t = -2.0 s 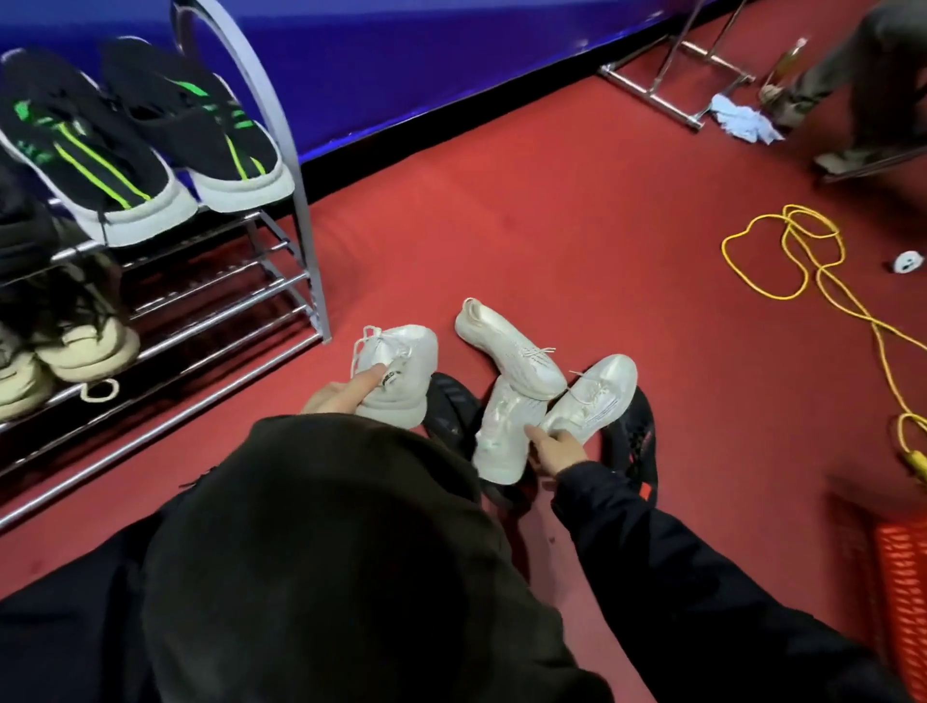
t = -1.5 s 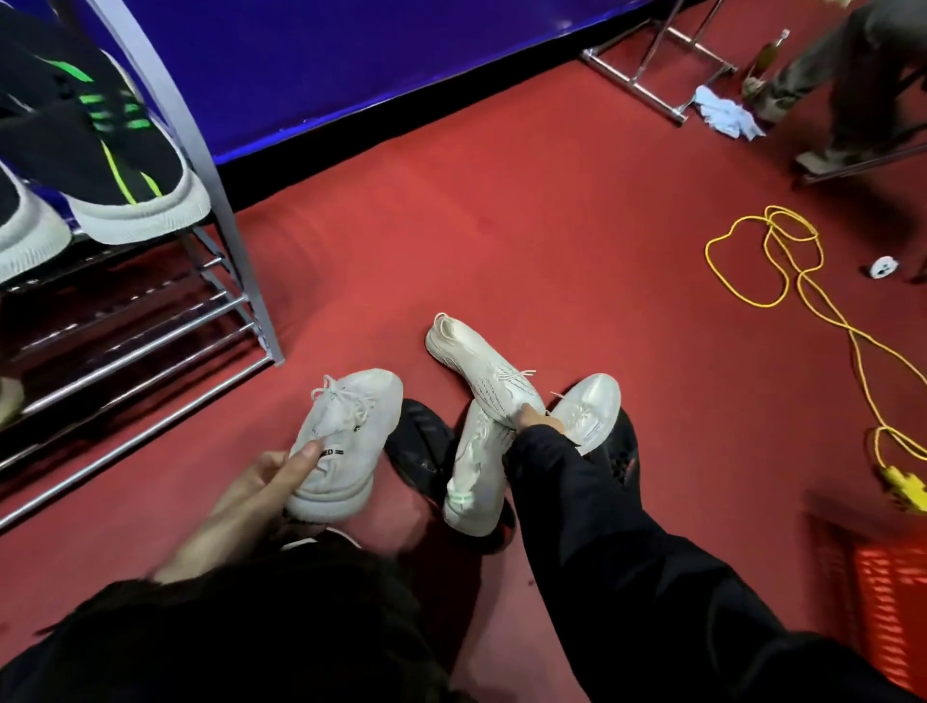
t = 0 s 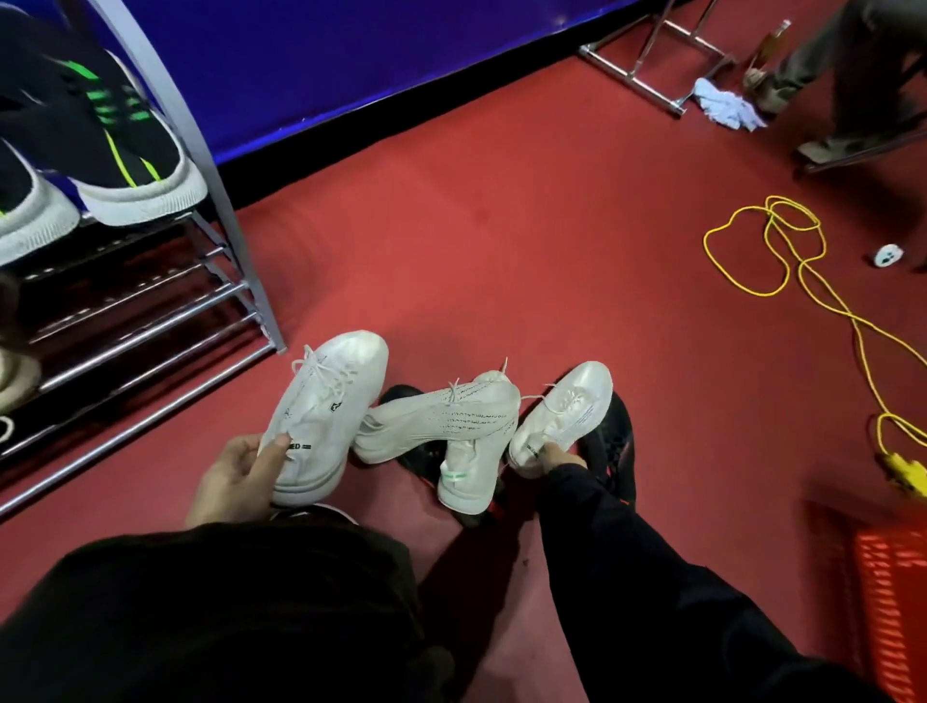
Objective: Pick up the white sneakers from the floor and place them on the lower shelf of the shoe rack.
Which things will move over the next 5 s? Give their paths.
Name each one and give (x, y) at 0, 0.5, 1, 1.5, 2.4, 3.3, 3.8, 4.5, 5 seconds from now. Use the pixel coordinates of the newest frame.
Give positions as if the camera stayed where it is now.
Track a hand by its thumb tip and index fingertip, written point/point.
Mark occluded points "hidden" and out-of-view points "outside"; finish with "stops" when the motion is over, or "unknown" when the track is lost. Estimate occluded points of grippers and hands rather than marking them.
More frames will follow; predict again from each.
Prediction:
white sneaker with black tongue lettering: (324, 413) (242, 403) (132, 389) (99, 316) (101, 323) (64, 308) (65, 316) stops
white sneaker with black tongue lettering: hidden (502, 301) (328, 324) (250, 370) (173, 283) (153, 278) stops
white knit sneaker with green heel marks: (435, 416) (435, 416) (435, 416) (435, 416) (435, 416) (435, 416) (420, 417) (323, 404) (259, 413)
white knit sneaker with green heel marks: (474, 464) (474, 464) (474, 464) (474, 464) (474, 464) (474, 464) (474, 464) (474, 464) (468, 426)

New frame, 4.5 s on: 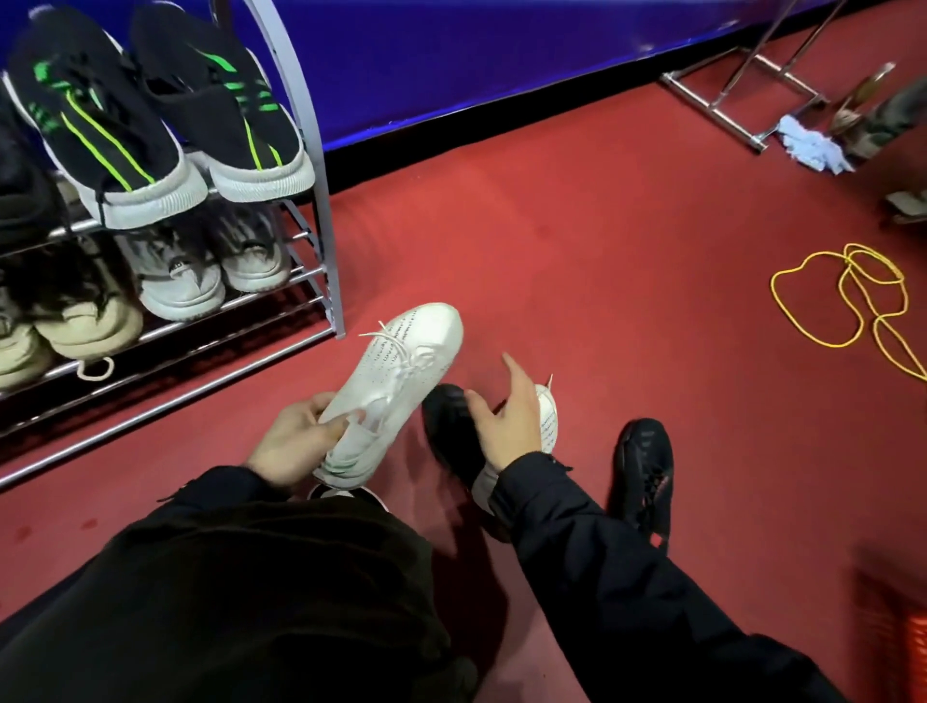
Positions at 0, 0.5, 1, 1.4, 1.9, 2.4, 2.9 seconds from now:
white knit sneaker with green heel marks: (391, 388) (338, 387) (109, 482) outside outside outside outside
white knit sneaker with green heel marks: (539, 423) (511, 432) (283, 429) (139, 447) (94, 440) (63, 431) outside
left hand: (370, 413)/(360, 409) (313, 409)/(324, 410) (166, 522)/(128, 532) outside outside outside outside
right hand: (471, 396)/(500, 358) (528, 447)/(538, 435) (321, 426)/(324, 410) (191, 436)/(188, 426) (145, 421)/(135, 403) (96, 387)/(105, 390) (33, 424)/(39, 417)

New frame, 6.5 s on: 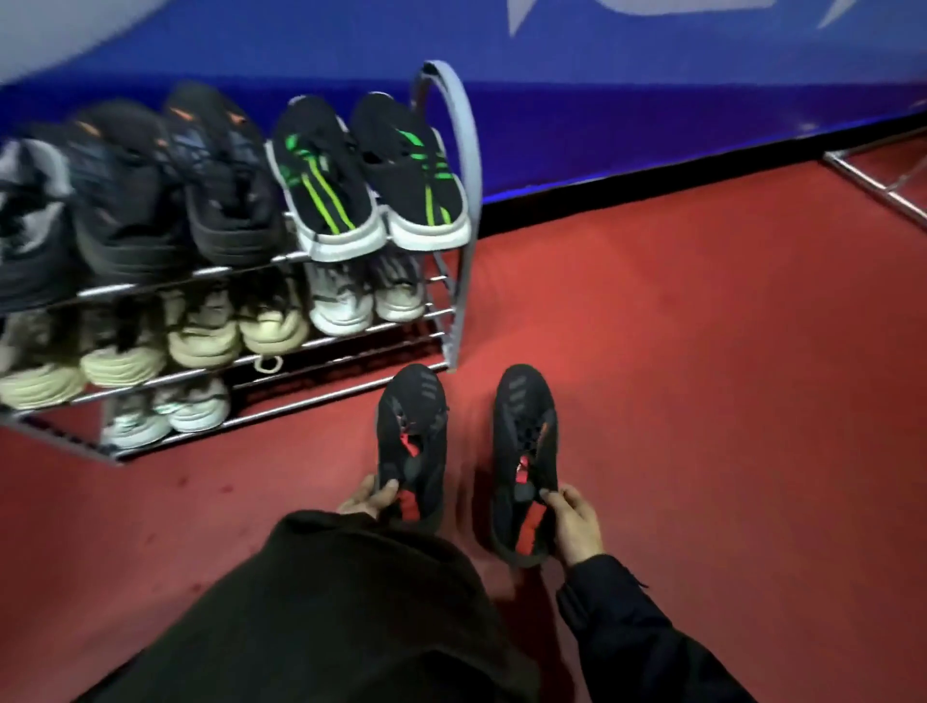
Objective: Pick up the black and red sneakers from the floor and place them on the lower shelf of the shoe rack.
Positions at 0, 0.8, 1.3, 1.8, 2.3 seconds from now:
black and red sneaker: (411, 442) (256, 402) (264, 393) stops
black and red sneaker: (524, 461) (345, 396) (329, 397) (321, 377) (312, 385)
left hand: (403, 465)/(394, 476) (240, 408)/(231, 404) (277, 414)/(257, 396) (274, 422)/(256, 399) (287, 421)/(257, 391)
right hand: (543, 501)/(540, 498) (353, 366)/(350, 371) (338, 399)/(354, 371) (332, 370)/(334, 357) (323, 368)/(337, 377)

